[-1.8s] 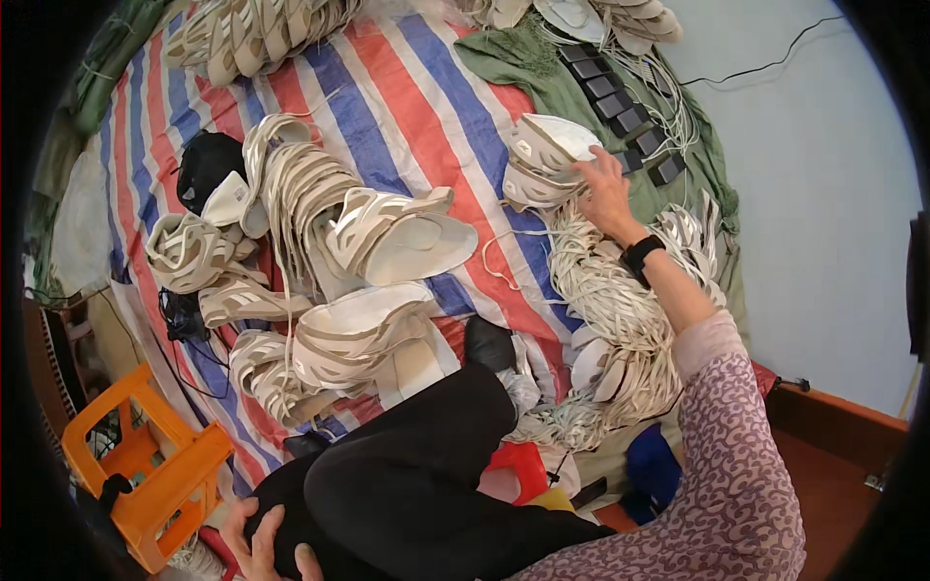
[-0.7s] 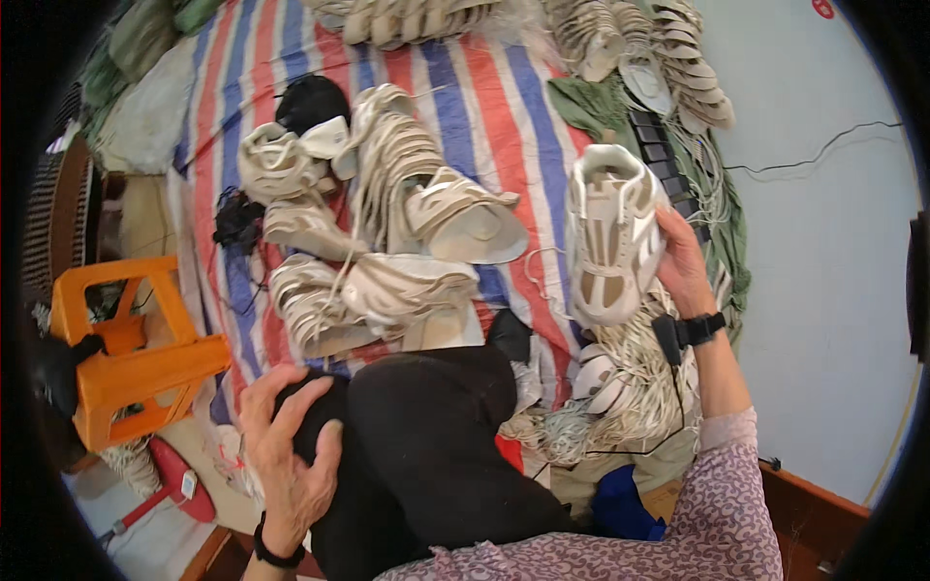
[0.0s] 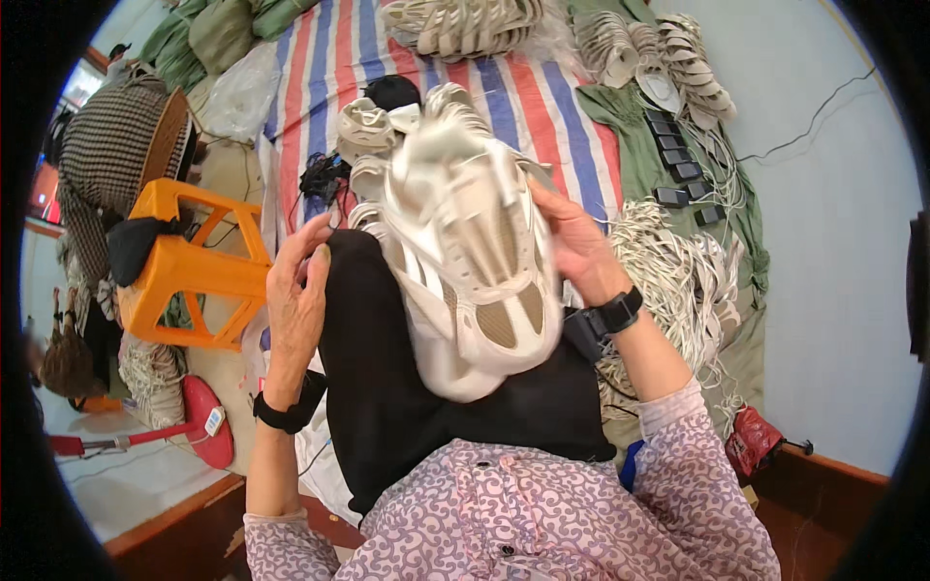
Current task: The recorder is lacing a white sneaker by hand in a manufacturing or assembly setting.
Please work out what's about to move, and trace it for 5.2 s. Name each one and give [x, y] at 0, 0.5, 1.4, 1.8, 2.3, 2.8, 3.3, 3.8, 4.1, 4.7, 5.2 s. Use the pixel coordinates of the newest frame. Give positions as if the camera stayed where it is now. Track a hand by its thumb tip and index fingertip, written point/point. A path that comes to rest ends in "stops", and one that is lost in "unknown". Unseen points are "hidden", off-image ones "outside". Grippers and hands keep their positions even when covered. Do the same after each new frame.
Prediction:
nested white and beige sneaker uppers: [472, 261] [460, 278] [488, 270] [476, 289] [479, 291] [471, 295] [465, 285] [466, 291] [456, 273] stops
left hand: [323, 248]/[325, 220] [392, 340]/[386, 287] [467, 355]/[471, 345] [398, 353]/[396, 352] [433, 262]/[415, 222] [425, 259]/[411, 220] [414, 248]/[410, 213] [409, 247]/[410, 210] [367, 254]/[372, 221] [324, 293]/[336, 279] [331, 331]/[341, 320]
right hand: [537, 179]/[503, 172] [508, 203]/[498, 213] [461, 133]/[449, 135] [466, 175]/[456, 180] [464, 175]/[449, 197] [466, 188]/[450, 202] [462, 168]/[458, 157] [451, 207]/[447, 197] [535, 178]/[521, 175] [634, 329]/[632, 327] [632, 301]/[630, 297]

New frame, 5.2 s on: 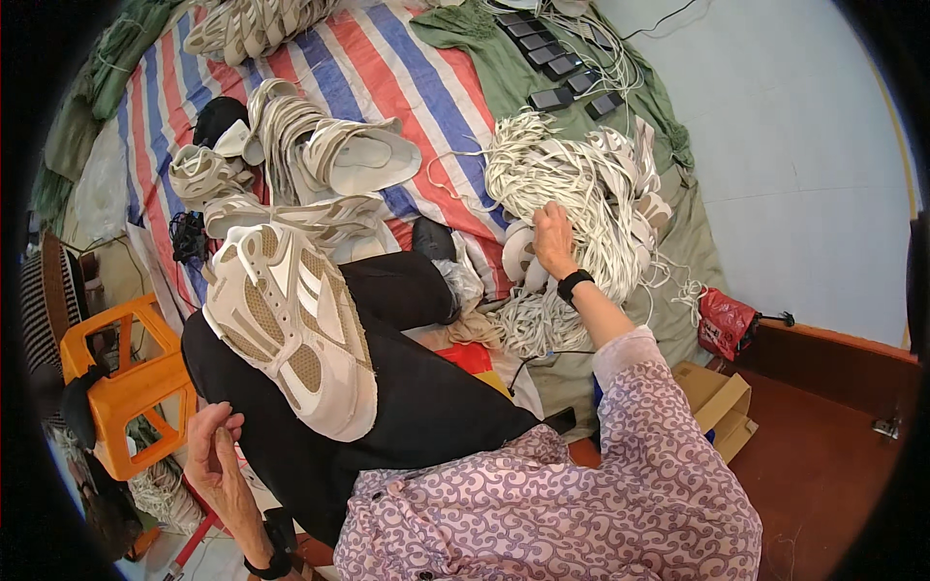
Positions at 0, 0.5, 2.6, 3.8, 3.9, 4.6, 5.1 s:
flat white shoelace: hidden [362, 376] [324, 404] [326, 417] [340, 417] [336, 443] [363, 444]
left hand: [220, 426]/[225, 408] [332, 406]/[325, 345] [175, 465]/[180, 461] [152, 493]/[190, 517] [139, 503]/[178, 527] [219, 471]/[229, 451] [255, 446]/[273, 434]
right hand: [540, 227]/[537, 223] [391, 379]/[390, 375] [759, 133]/[766, 112] [574, 194]/[579, 197] [591, 215]/[598, 217] [320, 297]/[332, 296] [311, 318]/[311, 310]

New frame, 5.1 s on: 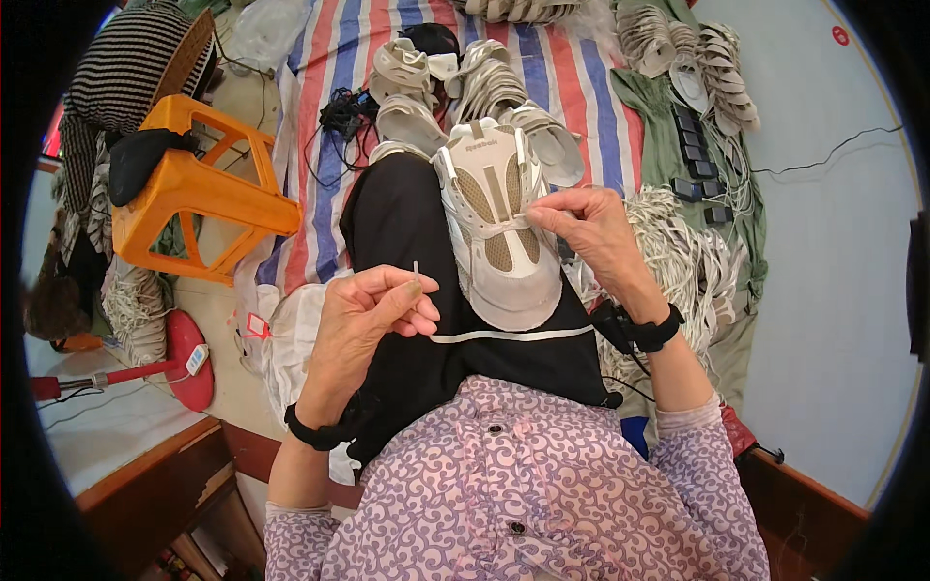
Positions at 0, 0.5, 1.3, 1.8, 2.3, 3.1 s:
left hand: [413, 281]/[430, 285] [419, 273]/[434, 283] [426, 275]/[440, 284] [428, 276]/[440, 286] [429, 273]/[443, 282] [424, 261]/[441, 263]
right hand: [532, 216]/[527, 213] [527, 211]/[529, 211] [514, 220]/[523, 219] [522, 215]/[523, 218] [522, 216]/[527, 212] [498, 239]/[492, 227]

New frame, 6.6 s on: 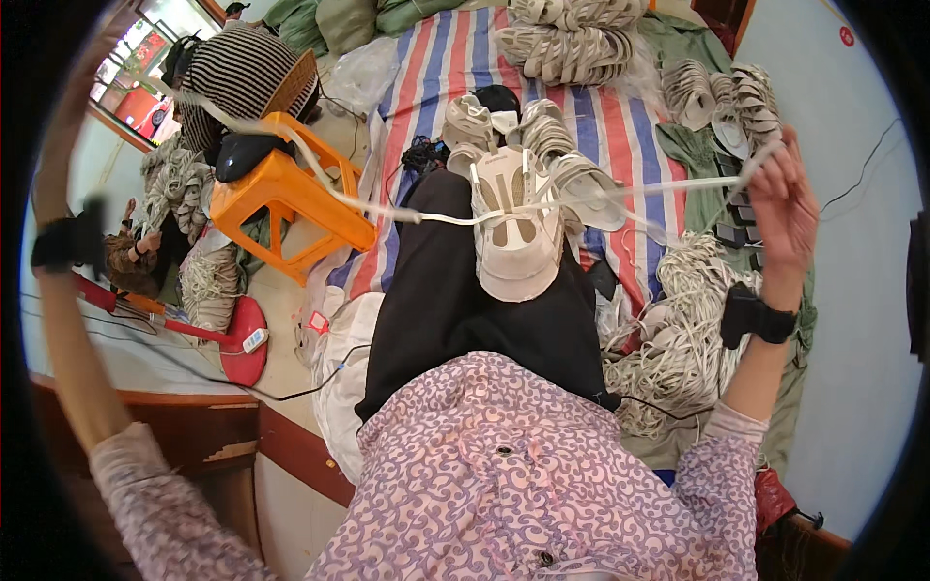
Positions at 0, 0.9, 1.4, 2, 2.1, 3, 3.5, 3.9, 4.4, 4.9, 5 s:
nested white and beige sneaker uppers: [516, 222] [516, 222] [515, 225] [510, 224] [511, 223] [514, 229] [520, 225] [530, 231] [534, 231] stops
flat white shoelace: [511, 212] [535, 241] [518, 222] [512, 222] [513, 221] [481, 217] [497, 217] [506, 223] [514, 224] [520, 218] [522, 218]
right hand: [793, 158]/[777, 123] [850, 419]/[848, 420] [659, 228]/[657, 232] [537, 222]/[544, 230] [537, 223]/[544, 230] [500, 223]/[496, 218] [507, 229]/[508, 223] [516, 238]/[513, 233] [522, 241]/[518, 233] [530, 242]/[526, 227] [530, 241]/[524, 225]

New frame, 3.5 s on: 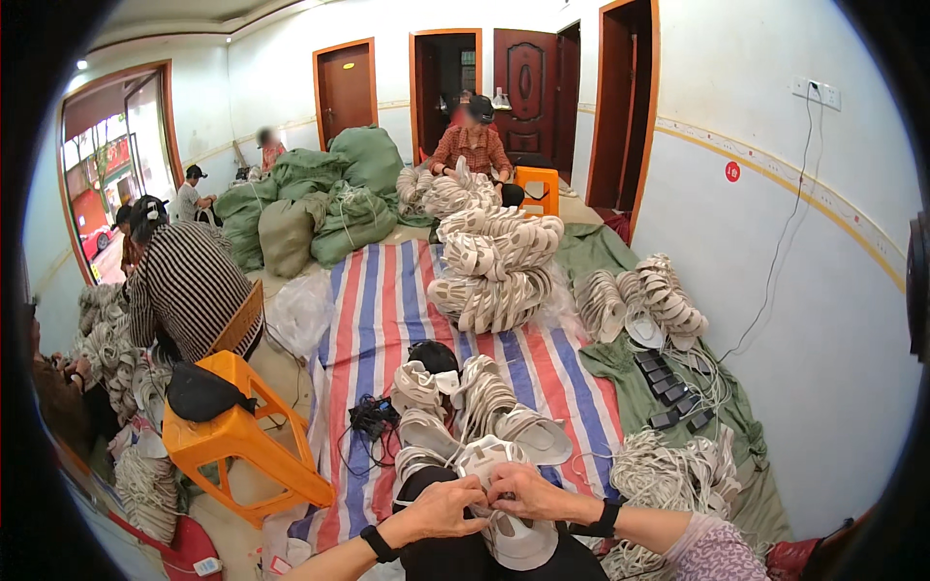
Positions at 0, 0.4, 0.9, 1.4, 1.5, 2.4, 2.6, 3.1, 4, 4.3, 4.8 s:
flat white shoelace: [484, 498] [493, 502] [501, 502] [505, 496] [507, 496] [495, 504] stops
left hand: [486, 521]/[481, 505] [497, 529]/[494, 512] [505, 524]/[494, 513] [507, 517]/[494, 510] [505, 518]/[501, 507] [502, 526]/[493, 517] [489, 512]/[486, 507] [474, 546]/[479, 535] [485, 526]/[482, 535] [479, 516]/[491, 534] [477, 522]/[480, 535]
right hand: [494, 506]/[494, 501] [504, 512]/[500, 508] [510, 514]/[504, 507] [516, 512]/[509, 501] [516, 512]/[508, 500] [510, 518]/[504, 512] [513, 504]/[501, 498] [559, 432]/[553, 427] [526, 466]/[514, 457] [513, 480]/[511, 476] [506, 475]/[507, 470]

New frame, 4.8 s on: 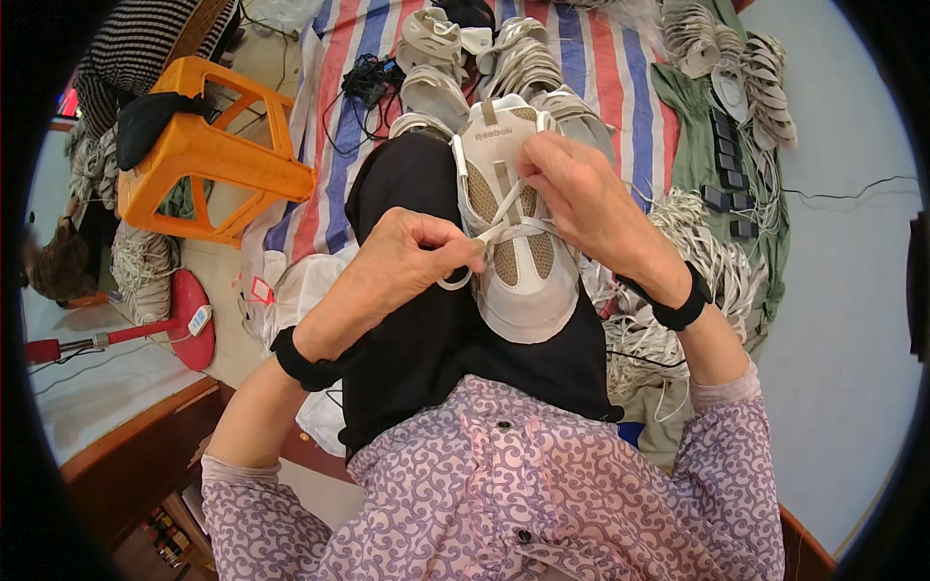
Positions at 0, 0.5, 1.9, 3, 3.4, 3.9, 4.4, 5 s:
nested white and beige sneaker uppers: [513, 221] [515, 222] [518, 212] [559, 200] [563, 206] [573, 197] [536, 214] [521, 219]
flat white shoelace: [506, 222] [527, 208] [540, 194] [573, 169] [581, 178] [592, 170] [475, 171] [526, 213]
left hand: [470, 247]/[470, 268] [467, 246]/[485, 220] [542, 185]/[532, 188] [544, 170]/[548, 167] [546, 173]/[547, 168] [567, 193]/[570, 178] [543, 200]/[534, 189] [506, 190]/[490, 224]
right hand: [535, 176]/[539, 168] [692, 58]/[684, 44] [547, 218]/[543, 207] [603, 176]/[607, 187] [604, 184]/[612, 190] [587, 185]/[607, 173] [361, 118]/[372, 95] [567, 229]/[572, 224]

